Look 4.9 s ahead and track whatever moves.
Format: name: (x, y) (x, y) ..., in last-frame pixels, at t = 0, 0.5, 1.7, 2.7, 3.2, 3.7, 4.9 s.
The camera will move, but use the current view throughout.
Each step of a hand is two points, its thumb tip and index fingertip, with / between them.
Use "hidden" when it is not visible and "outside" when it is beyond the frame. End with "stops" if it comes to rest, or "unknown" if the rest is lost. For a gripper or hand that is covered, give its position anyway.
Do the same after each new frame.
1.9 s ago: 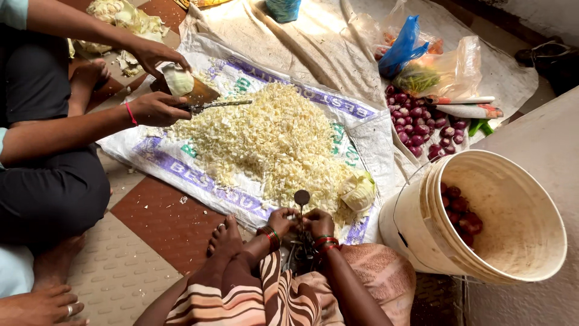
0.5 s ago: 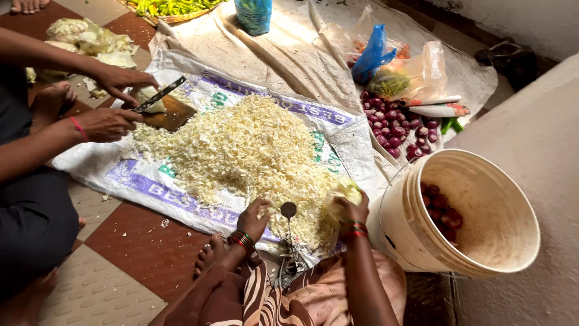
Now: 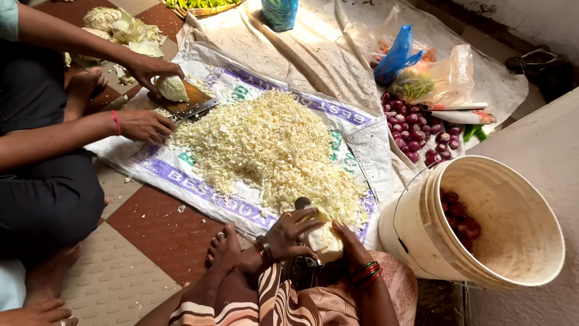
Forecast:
large cabbage chunk: (324, 238) (322, 240) (355, 204) (358, 215) stops
small cabbage wedge: hidden hidden (297, 212) (310, 222) (309, 221) (304, 223) (310, 224)
left hand: (312, 260)/(321, 223) (318, 232)/(319, 210) (297, 204)/(301, 212) (299, 229)/(294, 222) (300, 226)/(298, 222) (297, 229)/(297, 224) (301, 227)/(297, 219)
right hand: (336, 225)/(334, 224) (336, 223)/(326, 225) (338, 213)/(371, 198) (305, 226)/(315, 215) (306, 229)/(313, 208) (305, 227)/(314, 211) (306, 221)/(314, 214)

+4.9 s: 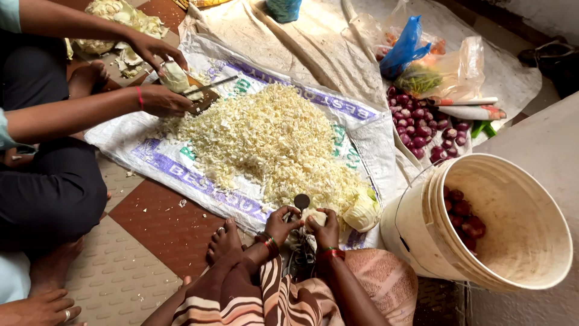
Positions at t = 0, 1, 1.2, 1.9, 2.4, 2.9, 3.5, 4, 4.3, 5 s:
small cabbage wedge: (313, 219) (311, 219) (306, 216) (305, 214) (304, 216) (304, 219) (302, 219) (302, 219) (299, 216) (298, 215)

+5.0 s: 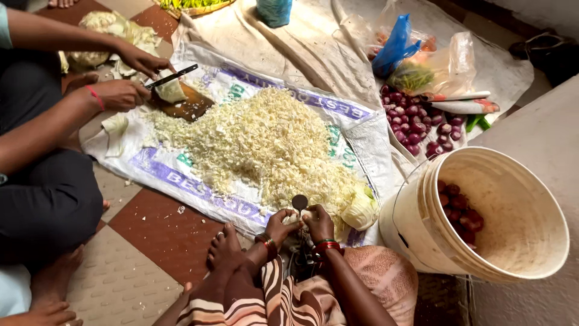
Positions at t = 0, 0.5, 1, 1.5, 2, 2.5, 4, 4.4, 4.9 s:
left hand: (302, 223)/(297, 213) (305, 222)/(297, 214) (304, 225)/(299, 213) (302, 223)/(298, 213) (305, 225)/(298, 211) (301, 224)/(296, 212) (301, 221)/(297, 208) (304, 222)/(295, 202) (309, 214)/(302, 199)

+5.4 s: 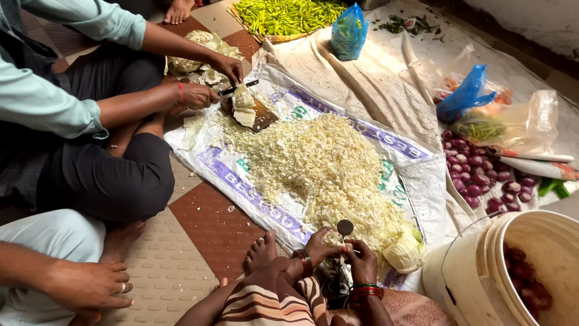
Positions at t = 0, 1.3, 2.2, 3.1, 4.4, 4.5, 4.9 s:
left hand: (348, 245)/(342, 227) (347, 241)/(338, 223) (347, 248)/(336, 224) (346, 244)/(335, 220) (344, 245)/(341, 239) (342, 246)/(340, 240) (340, 252)/(338, 245)

